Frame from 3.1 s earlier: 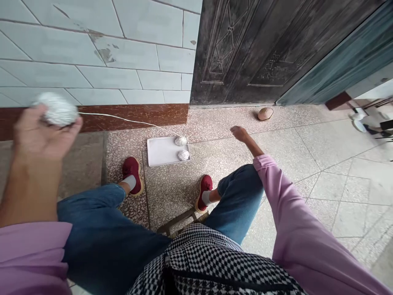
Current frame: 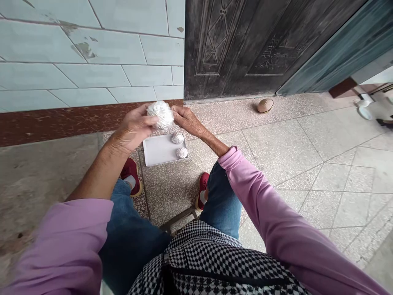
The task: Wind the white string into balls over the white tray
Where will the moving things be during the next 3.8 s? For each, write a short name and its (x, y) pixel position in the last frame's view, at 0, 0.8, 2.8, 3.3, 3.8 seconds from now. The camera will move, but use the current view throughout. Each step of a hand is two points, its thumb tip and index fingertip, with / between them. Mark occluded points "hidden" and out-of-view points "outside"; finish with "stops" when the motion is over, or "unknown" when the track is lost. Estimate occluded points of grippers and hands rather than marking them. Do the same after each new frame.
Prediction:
large white string ball: (161, 115) (161, 118) hidden hidden (154, 106)
right hand: (155, 109)/(172, 121) (156, 111)/(173, 124) (293, 74)/(297, 100) unknown

